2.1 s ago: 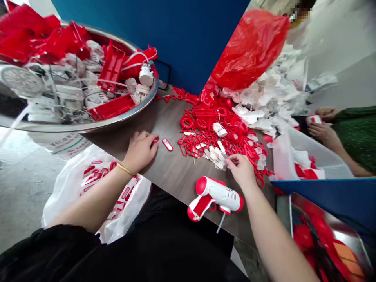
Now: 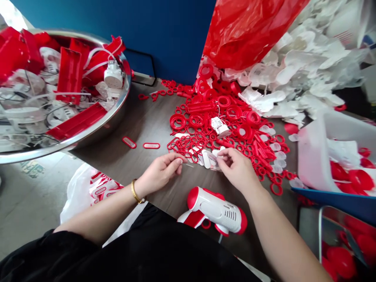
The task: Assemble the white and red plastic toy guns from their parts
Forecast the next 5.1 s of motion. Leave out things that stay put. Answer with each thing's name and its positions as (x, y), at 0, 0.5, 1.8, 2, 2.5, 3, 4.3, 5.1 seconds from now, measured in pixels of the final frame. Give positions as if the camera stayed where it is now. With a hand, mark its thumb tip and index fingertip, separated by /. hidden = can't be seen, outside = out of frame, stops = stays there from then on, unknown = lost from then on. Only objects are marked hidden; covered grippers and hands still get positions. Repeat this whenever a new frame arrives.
red oval frame: (184, 163) (158, 134) stops
red oval frame: hidden (172, 151) (205, 171) (206, 169) (166, 163) (167, 138) stops
red oval frame: hidden hidden hidden hidden hidden (186, 161) (206, 173) (153, 154)
white oval insert: (186, 164) (158, 134) stops
left hand: (184, 160)/(187, 164) (168, 159)/(172, 157) (213, 173)/(214, 177) (208, 169)/(205, 172) (167, 165)/(170, 167) (185, 156)/(188, 155) (208, 171)/(218, 173) (154, 156)/(156, 156)
right hand: (219, 160)/(218, 158) (216, 158)/(218, 156) (212, 170)/(209, 166) (219, 176)/(211, 165) (216, 173)/(218, 174) (217, 171)/(214, 170) (211, 172)/(211, 175) (218, 159)/(216, 158)

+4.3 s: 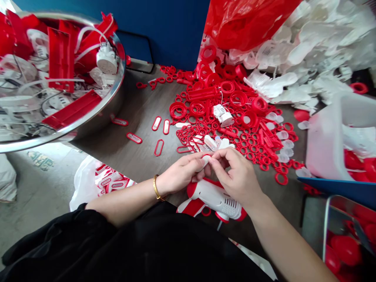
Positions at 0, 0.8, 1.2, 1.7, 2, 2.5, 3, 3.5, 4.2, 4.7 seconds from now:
red oval frame: (206, 159) (151, 142) (150, 128) stops
red oval frame: hidden hidden hidden (187, 148) (205, 149) (202, 155) (173, 146) (146, 134) stops
red oval frame: hidden hidden hidden hidden hidden hidden hidden hidden (200, 142) (209, 147)
left hand: (208, 159)/(219, 161) (153, 145)/(156, 146) (186, 156)/(183, 158) (184, 151)/(183, 151) (203, 152)/(199, 156) (203, 159)/(204, 161) (175, 148)/(179, 152) (192, 146)/(194, 145) (199, 142)/(196, 141) (216, 150)/(216, 149)
right hand: (211, 160)/(212, 163) (219, 148)/(218, 147) (219, 160)/(218, 163) (215, 157)/(214, 155) (208, 153)/(208, 152) (212, 160)/(214, 162) (213, 153)/(212, 151) (217, 152)/(216, 151) (219, 157)/(221, 155) (214, 146)/(213, 145)

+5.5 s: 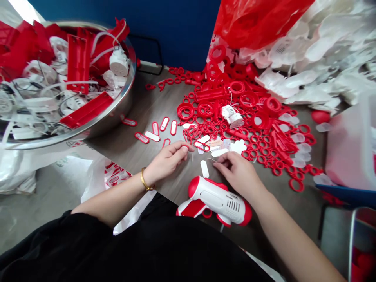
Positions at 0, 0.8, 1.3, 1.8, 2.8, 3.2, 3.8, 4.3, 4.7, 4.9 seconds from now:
red oval frame: (188, 146) (167, 140) stops
red oval frame: hidden (199, 165) (202, 156) (212, 153) (179, 151) (170, 151) (158, 150) stops
red oval frame: hidden hidden hidden hidden hidden (163, 142) (198, 151) (218, 145) (225, 147) (229, 150)
left hand: (189, 148)/(193, 153) (198, 161)/(196, 162) (202, 156)/(198, 154) (208, 158)/(213, 154) (180, 152)/(182, 155) (163, 146)/(163, 140) (194, 156)/(197, 149) (216, 144)/(221, 142) (223, 151)/(229, 154) (228, 152)/(231, 158)
right hand: (215, 164)/(219, 166) (217, 161)/(219, 160) (219, 159)/(221, 158) (221, 159)/(213, 159) (206, 151)/(204, 149) (209, 154)/(207, 148) (207, 152)/(202, 151) (235, 138)/(234, 134) (242, 146)/(241, 142) (239, 149)/(237, 145)

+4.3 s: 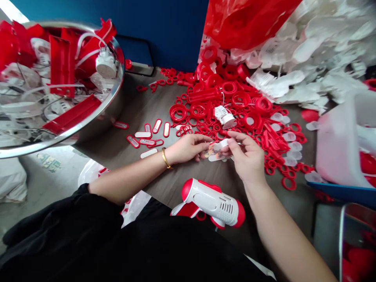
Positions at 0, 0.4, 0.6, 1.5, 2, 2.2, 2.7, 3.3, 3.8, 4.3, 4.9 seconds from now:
red oval frame: (211, 146) (216, 149) (219, 152) (156, 144) (146, 147) stops
red oval frame: hidden hidden hidden hidden hidden (195, 158) (200, 153) (211, 151) (212, 154) (196, 150) hidden
left hand: (208, 146)/(214, 143) (215, 153)/(221, 155) (219, 154)/(222, 160) (161, 147)/(161, 144) (198, 143)/(200, 144) (194, 156)/(197, 150) (196, 155)/(195, 154) (211, 155)/(216, 157) (215, 161)/(218, 162) (197, 151)/(200, 155) (191, 141)/(188, 141)
right hand: (227, 139)/(226, 134) (232, 147)/(232, 144) (230, 150)/(228, 146) (214, 150)/(210, 145) (216, 150)/(213, 147) (208, 149)/(213, 146) (211, 155)/(210, 156) (219, 151)/(217, 144) (217, 155)/(218, 153) (206, 163)/(204, 161) (209, 161)/(215, 160)

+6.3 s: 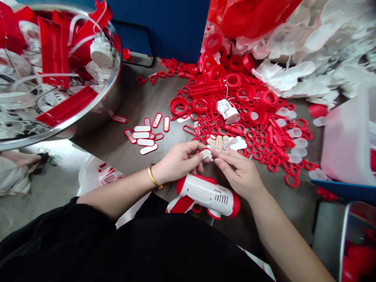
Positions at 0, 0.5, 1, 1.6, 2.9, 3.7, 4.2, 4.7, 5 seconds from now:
red oval frame: (206, 152) (190, 149) (166, 146) (141, 144) stops
red oval frame: hidden hidden hidden (195, 141) (194, 146) (196, 145) (210, 153) (214, 157) (208, 153)
left hand: (207, 155)/(208, 156) (193, 150)/(196, 152) (180, 132)/(181, 125) (193, 146)/(198, 141) (189, 146)/(193, 152) (194, 146)/(199, 151) (212, 157)/(212, 155) (218, 158)/(220, 163) (212, 154)/(216, 159)
right hand: (216, 160)/(208, 156) (209, 163)/(208, 164) (216, 140)/(220, 138) (218, 151)/(213, 149) (210, 150)/(205, 145) (214, 145)/(211, 141) (218, 156)/(221, 151) (217, 157)/(221, 159) (222, 158)/(227, 154)

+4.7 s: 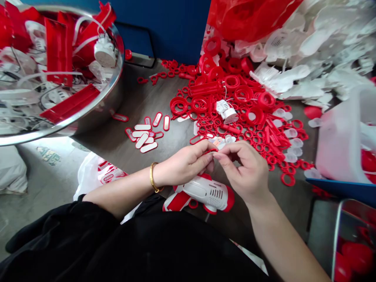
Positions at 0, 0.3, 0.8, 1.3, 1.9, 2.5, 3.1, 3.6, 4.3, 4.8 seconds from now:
red oval frame: (212, 154) (207, 149) (179, 132) (158, 118) stops
red oval frame: (196, 156) (196, 156) (196, 156) (189, 157) (211, 149) (208, 154) (207, 151) (175, 146) hidden hidden
white oval insert: hidden hidden hidden hidden hidden hidden hidden (223, 151) (215, 162) (209, 153)
left hand: (216, 155)/(218, 159) (210, 150)/(214, 156) (174, 143)/(173, 129) (186, 160)/(182, 161) (213, 153)/(217, 149) (209, 152)/(218, 153) (205, 156)/(215, 154) (173, 146)/(179, 148) (193, 156)/(189, 158) (196, 151)/(193, 149)
right hand: (216, 154)/(219, 156) (220, 156)/(225, 152) (222, 155)/(220, 154) (224, 156)/(227, 156) (218, 150)/(216, 146) (216, 161)/(214, 156) (215, 159)/(215, 159) (226, 154)/(225, 153) (220, 158)/(220, 154) (216, 151)/(217, 151)

